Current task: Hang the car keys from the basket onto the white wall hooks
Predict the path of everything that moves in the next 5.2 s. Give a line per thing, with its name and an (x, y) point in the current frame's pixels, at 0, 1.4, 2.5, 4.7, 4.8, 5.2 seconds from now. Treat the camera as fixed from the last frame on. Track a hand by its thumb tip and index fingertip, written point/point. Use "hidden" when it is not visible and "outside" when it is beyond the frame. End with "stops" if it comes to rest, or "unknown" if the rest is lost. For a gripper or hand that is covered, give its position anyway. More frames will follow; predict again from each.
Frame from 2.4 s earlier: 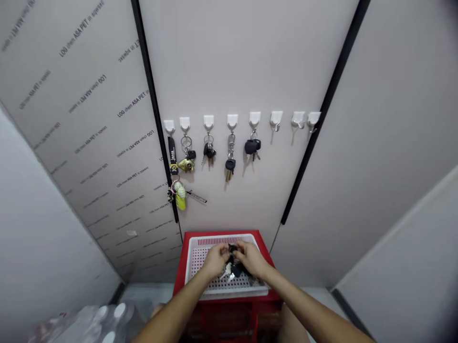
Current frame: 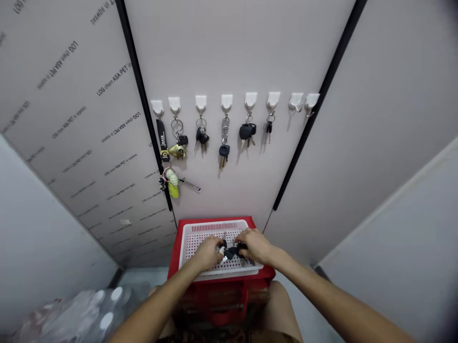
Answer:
bunch of black-headed silver keys: (228, 252) (305, 114) (290, 129) stops
large black car key set: (243, 252) (243, 252) (241, 248) (306, 130) stops
left hand: (220, 254)/(224, 244) (301, 129)/(306, 114) (234, 255)/(237, 246) unknown
right hand: (241, 251)/(235, 246) (314, 100)/(311, 105) (244, 243)/(241, 243) (242, 194)/(234, 190) unknown

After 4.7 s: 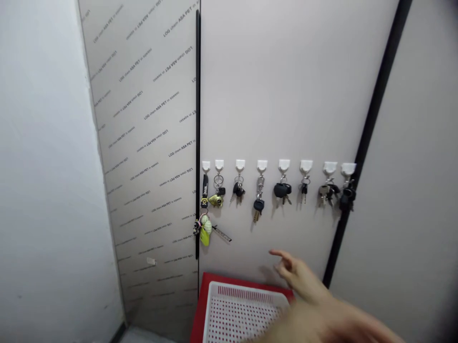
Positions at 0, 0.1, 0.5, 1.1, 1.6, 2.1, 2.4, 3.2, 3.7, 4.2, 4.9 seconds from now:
key bunch with gold charm: (218, 194) (218, 194) (218, 194) (221, 189) (221, 199) (237, 307) stops
black keys on a ring: (238, 190) (238, 190) (238, 190) (238, 189) (233, 190) (258, 300) hidden hidden hidden hidden hidden
keys with silver carabiner: (259, 203) (259, 203) (259, 203) (259, 203) (259, 203) (259, 203) (267, 175) hidden hidden hidden (261, 322)
keys with oval black fob: (283, 191) (283, 191) (283, 191) (283, 191) (283, 191) (283, 191) (295, 168) (267, 286) stops
small black key set: (305, 188) (305, 188) (305, 188) (305, 188) (305, 188) hidden hidden (307, 184) (304, 176) (294, 145) hidden
bunch of black-headed silver keys: (328, 192) (328, 192) (328, 192) (328, 192) (328, 192) (328, 192) (328, 192) (330, 187) (305, 218) (306, 241) (272, 297)
large black car key set: (347, 197) (347, 197) (347, 197) (347, 197) (347, 197) (347, 197) (347, 197) (347, 197) (347, 197) (347, 197) (320, 233)

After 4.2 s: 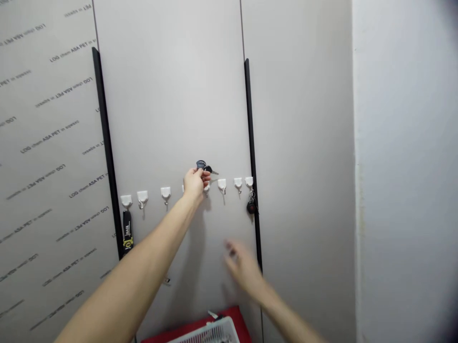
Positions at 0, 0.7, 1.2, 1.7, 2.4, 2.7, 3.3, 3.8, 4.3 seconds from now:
lanyard keychain with yellow-green charm: (127, 236) (116, 268) (62, 279) (95, 261) outside outside outside outside outside
keys with oval black fob: (214, 316) (214, 316) (214, 316) (214, 316) (210, 311) (214, 330) outside stops
bunch of black-headed silver keys: (232, 252) (207, 336) outside stops
large black car key set: (252, 205) (238, 242) (226, 274) outside hidden hidden hidden hidden hidden
left hand: (206, 175)/(210, 175) (124, 223)/(128, 224) (120, 212)/(113, 221) (90, 193)/(99, 202) (148, 294)/(157, 300) (154, 318)/(161, 323) outside (153, 262)/(162, 293) (157, 264)/(166, 299)

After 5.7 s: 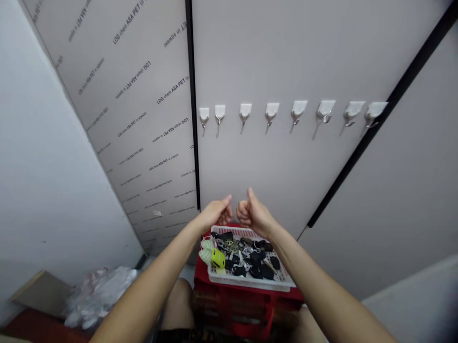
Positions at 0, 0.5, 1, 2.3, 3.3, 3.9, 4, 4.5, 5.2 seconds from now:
lanyard keychain with yellow-green charm: (215, 255) (216, 254) (220, 222) (202, 178) stops
key bunch with gold charm: (230, 246) (230, 246) (230, 246) (230, 246) (235, 248) (239, 232) (237, 230) (239, 190) (220, 147)
left hand: (228, 199)/(227, 219) (217, 236)/(219, 232) (223, 201)/(225, 198) (202, 163)/(206, 162) (229, 247)/(233, 243) (240, 221)/(237, 218) (238, 212)/(234, 211) (225, 184)/(226, 178) (215, 142)/(217, 132)
right hand: (246, 191)/(246, 217) (222, 231)/(221, 237) (227, 180)/(236, 174) (197, 135)/(200, 125) (260, 250)/(254, 251) (245, 235)/(240, 238) (243, 228)/(240, 236) (240, 171)/(238, 177) (222, 128)/(219, 128)

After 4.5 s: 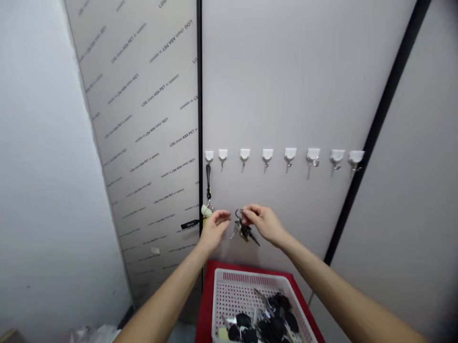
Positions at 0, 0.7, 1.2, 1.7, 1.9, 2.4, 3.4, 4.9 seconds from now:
key bunch with gold charm: (243, 228) (223, 183) stops
bunch of black-headed silver keys: (242, 329) (242, 329) (248, 330) (244, 320) (243, 317) (246, 298) (245, 231) (243, 176)
left hand: (229, 222)/(230, 216) (220, 181)/(221, 172) (242, 329)/(247, 319) (235, 307)/(239, 305) (237, 314)/(243, 310) (238, 299)/(241, 291) (244, 226)/(238, 229) (243, 309)/(247, 304)
right hand: (243, 210)/(242, 215) (226, 168)/(223, 169) (256, 313)/(249, 313) (254, 309)/(251, 314) (251, 312)/(247, 309) (253, 296)/(254, 307) (248, 219)/(249, 225) (258, 315)/(253, 312)

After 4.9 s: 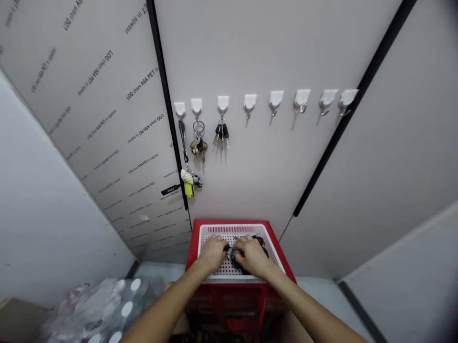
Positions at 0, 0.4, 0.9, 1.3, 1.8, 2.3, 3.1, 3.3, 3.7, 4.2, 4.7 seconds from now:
black keys on a ring: (228, 250) (231, 245) (231, 237) (233, 228) (234, 185) (230, 188) (247, 132) (246, 131) (247, 137) stops
left hand: (225, 252)/(228, 248) (229, 243)/(229, 248) (226, 233)/(227, 238) (228, 220)/(228, 211) (240, 191)/(240, 182) (231, 176)/(231, 174) (241, 137)/(239, 133) (239, 139)/(239, 134) (239, 207)/(242, 201) (239, 258)/(241, 248) (232, 235)/(232, 232)
right hand: (237, 255)/(233, 253) (233, 249)/(231, 249) (236, 235)/(235, 239) (236, 220)/(233, 222) (239, 176)/(232, 177) (240, 174)/(236, 176) (254, 115)/(250, 114) (253, 116)/(248, 115) (255, 195)/(249, 190) (256, 257)/(246, 252) (240, 241)/(234, 239)

